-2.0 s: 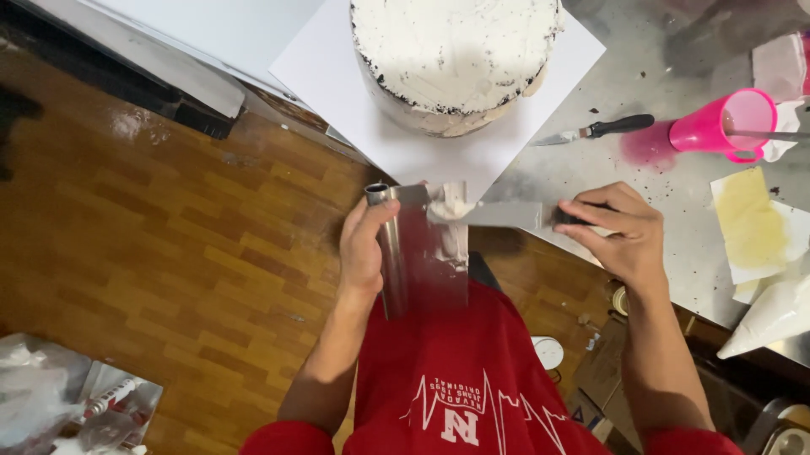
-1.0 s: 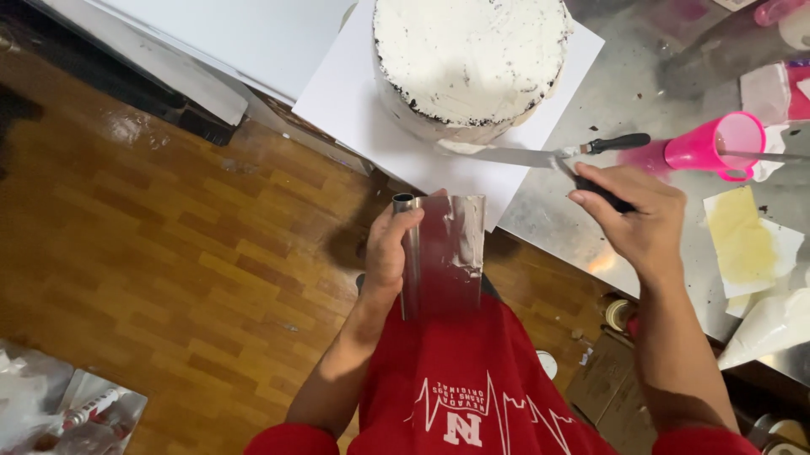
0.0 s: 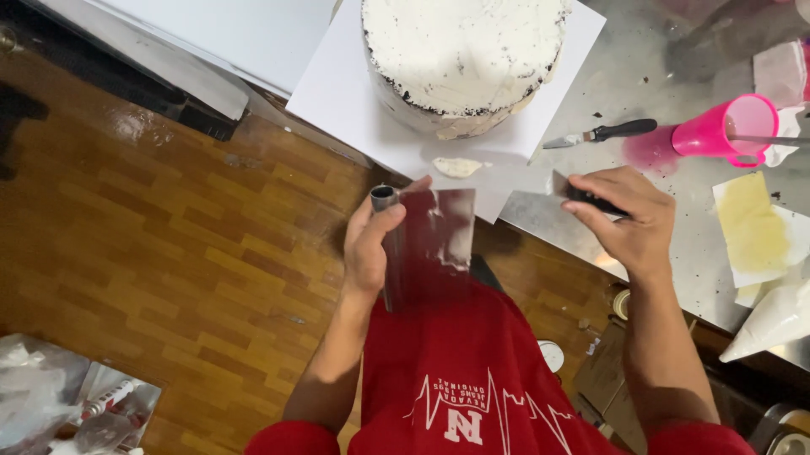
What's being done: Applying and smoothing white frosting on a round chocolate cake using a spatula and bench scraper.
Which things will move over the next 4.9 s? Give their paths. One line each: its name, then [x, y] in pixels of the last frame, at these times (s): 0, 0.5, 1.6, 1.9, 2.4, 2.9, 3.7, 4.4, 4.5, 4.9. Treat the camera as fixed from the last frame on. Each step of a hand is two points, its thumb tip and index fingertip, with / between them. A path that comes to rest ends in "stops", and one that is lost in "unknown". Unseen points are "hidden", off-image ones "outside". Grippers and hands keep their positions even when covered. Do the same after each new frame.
metal bench scraper: [427, 248] [423, 239] [429, 248] [438, 264] [430, 235] [435, 244] [441, 245] [524, 250] [551, 258] [595, 245]
large offset spatula with black handle: [538, 181] [528, 144] [541, 229] [533, 239] [558, 259] [559, 157] [589, 164] [639, 232] [616, 250] [653, 210]
white frosted round cake on square white board: [461, 57] [454, 55] [459, 62] [452, 65] [453, 61] [456, 61] [457, 40] stops
left hand: [395, 209]/[416, 183] [400, 198]/[416, 172] [388, 189]/[405, 177] [408, 195]/[429, 193] [376, 186]/[391, 170] [403, 207]/[418, 196] [407, 198]/[419, 189] [485, 185]/[496, 179] [520, 184]/[534, 188] [556, 173]/[584, 186]
right hand: [565, 207]/[578, 180] [578, 166]/[576, 139] [583, 236]/[573, 225] [566, 243]/[555, 232] [598, 266]/[595, 238] [594, 186]/[602, 162] [625, 186]/[618, 176] [657, 245]/[665, 222] [641, 250]/[652, 235] [655, 240]/[675, 216]

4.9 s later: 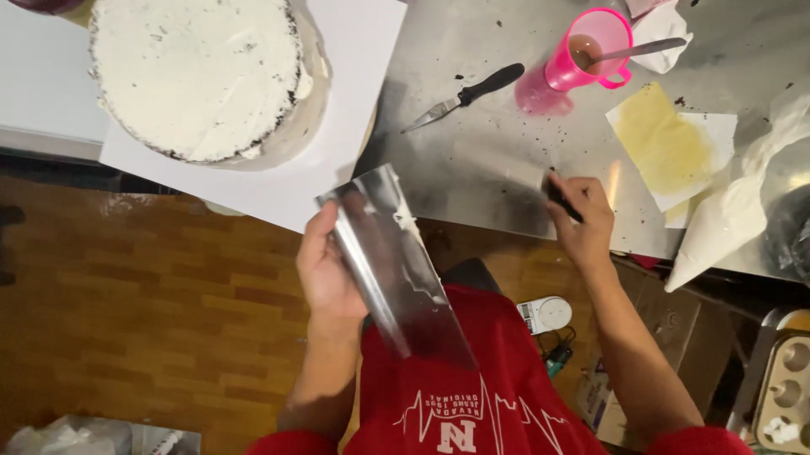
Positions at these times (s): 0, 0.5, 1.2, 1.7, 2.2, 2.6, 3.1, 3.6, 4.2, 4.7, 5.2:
metal bench scraper: [397, 268] [478, 189] [566, 147] [380, 106] [354, 86] [335, 100] [330, 113] [338, 116] [334, 121] [333, 132] [330, 139]
large offset spatula with black handle: [532, 177] [519, 164] stops
white frosted round cake on square white board: [209, 82] [209, 82] [209, 82] [220, 75] [218, 80] [227, 78] [205, 86] [214, 89] [236, 79] [217, 83] [236, 78]
left hand: [334, 208]/[366, 212] [376, 203]/[418, 167] [273, 258]/[296, 263] [159, 182]/[180, 164] [154, 169]/[164, 152] [171, 172]/[180, 156] [212, 219]/[228, 211] [204, 210]/[228, 190] [252, 216]/[267, 220] [226, 220]/[238, 203] [246, 220]/[253, 219]
right hand: [543, 207]/[548, 180] [446, 254]/[471, 219] [538, 201]/[580, 160] [383, 165]/[401, 145] [361, 135]/[379, 104] [341, 154]/[355, 123] [337, 170]/[350, 137] [342, 173]/[354, 140] [337, 180]/[351, 150] [336, 188]/[353, 163] [329, 199]/[342, 172]

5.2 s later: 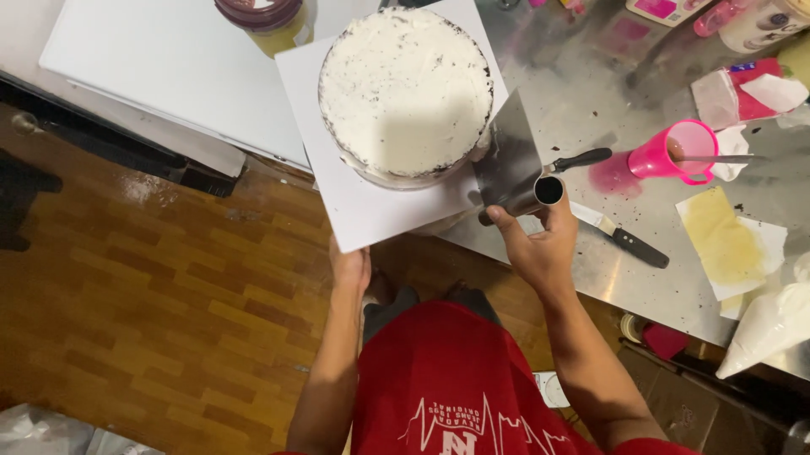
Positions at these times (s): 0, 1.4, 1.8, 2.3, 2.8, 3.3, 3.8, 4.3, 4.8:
metal bench scraper: [513, 161] [508, 165] [503, 165] [501, 164] [495, 168] [494, 168] [491, 172] stops
left hand: [348, 220]/[354, 220] [356, 218]/[382, 212] [343, 215]/[372, 225] [361, 222]/[375, 220] [357, 220]/[366, 208] [347, 219]/[365, 212] [348, 223]/[360, 211] [367, 219]/[370, 209] [371, 225]/[378, 216]
right hand: [492, 209]/[514, 189] [484, 209]/[514, 187] [480, 210]/[510, 190] [481, 213]/[510, 192] [476, 214]/[505, 193] [476, 219]/[504, 198] [474, 221]/[504, 202] [476, 223]/[506, 204] [477, 227]/[507, 207]

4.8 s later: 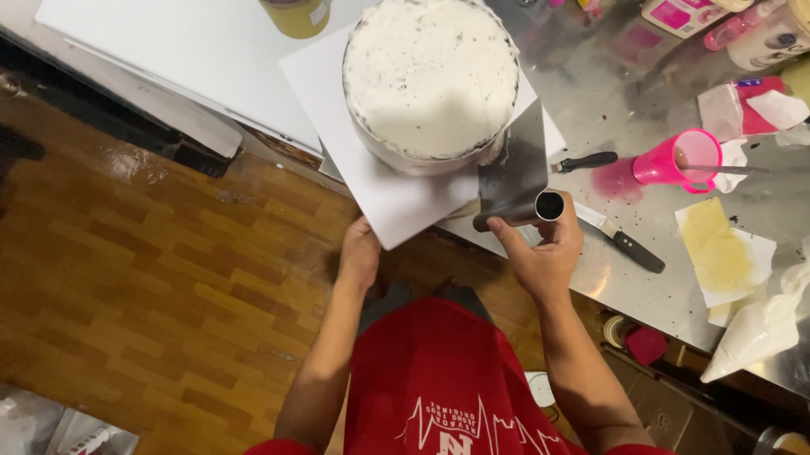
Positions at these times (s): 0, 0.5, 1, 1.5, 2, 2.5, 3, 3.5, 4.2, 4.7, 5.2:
metal bench scraper: [516, 171] [515, 174] [513, 172] [510, 173] [513, 169] [514, 169] [517, 169] [519, 172] [508, 181] [508, 177] [499, 180]
left hand: [380, 213]/[388, 205] [375, 203]/[387, 197] [350, 198]/[374, 191] [356, 206]/[371, 195] [345, 200]/[362, 185] [376, 217]/[382, 207] [378, 214]/[390, 206] [382, 220]/[392, 206] [366, 208]/[376, 198] [371, 209]/[383, 198] [376, 218]/[387, 204]
right hand: [494, 221]/[525, 203] [490, 223]/[521, 202] [490, 223]/[521, 202] [489, 220]/[521, 204] [491, 220]/[522, 202] [492, 216]/[524, 199] [492, 218]/[523, 200] [494, 219]/[527, 201] [486, 232]/[516, 210] [487, 229]/[517, 206] [479, 229]/[509, 206]

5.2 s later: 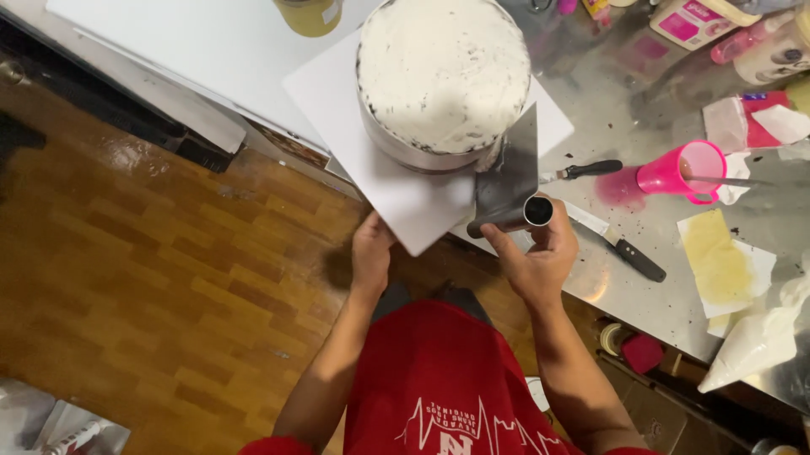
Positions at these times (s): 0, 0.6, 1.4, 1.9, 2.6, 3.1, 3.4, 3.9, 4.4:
left hand: [381, 214]/[392, 201] [360, 210]/[377, 199] [403, 224]/[410, 212] [401, 224]/[413, 212] [360, 203]/[372, 194] [359, 204]/[372, 192] [388, 221]/[399, 212] [377, 206]/[394, 194] [417, 227]/[432, 221]

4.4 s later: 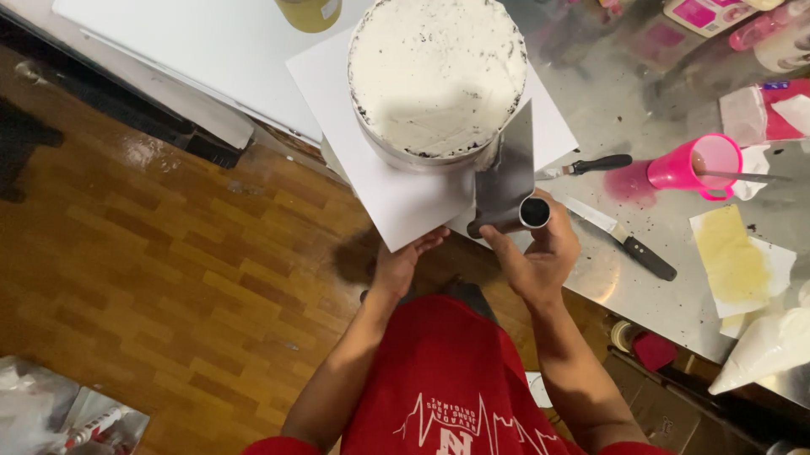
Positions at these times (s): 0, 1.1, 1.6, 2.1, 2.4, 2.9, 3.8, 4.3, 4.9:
metal bench scraper: [505, 177] [305, 200] [328, 203] [337, 232] [343, 232] [341, 228] [347, 234] [339, 218] [386, 280]
large offset spatula with black handle: [614, 229] [615, 221] [676, 160] [586, 53] [553, 50] [507, 107] [496, 195] [550, 25] [512, 25]
white frosted round cake on square white board: [435, 82] [431, 86] [431, 86] [431, 86] [431, 86] [431, 86] [431, 86] [440, 99] [444, 103]
left hand: [415, 227]/[430, 220] [279, 184]/[299, 165] [285, 170]/[315, 160] [291, 185]/[321, 174] [294, 191]/[321, 174] [289, 189]/[316, 173] [265, 171]/[308, 166] [273, 199]/[310, 168] [331, 235]/[373, 213]
right hand: [485, 228]/[514, 197] [632, 240]/[641, 228] [671, 207]/[674, 183] [615, 63]/[626, 42] [594, 57]/[601, 31] [545, 114]/[540, 89] [547, 202]/[529, 176] [590, 49]/[583, 8] [564, 31]/[559, 4]

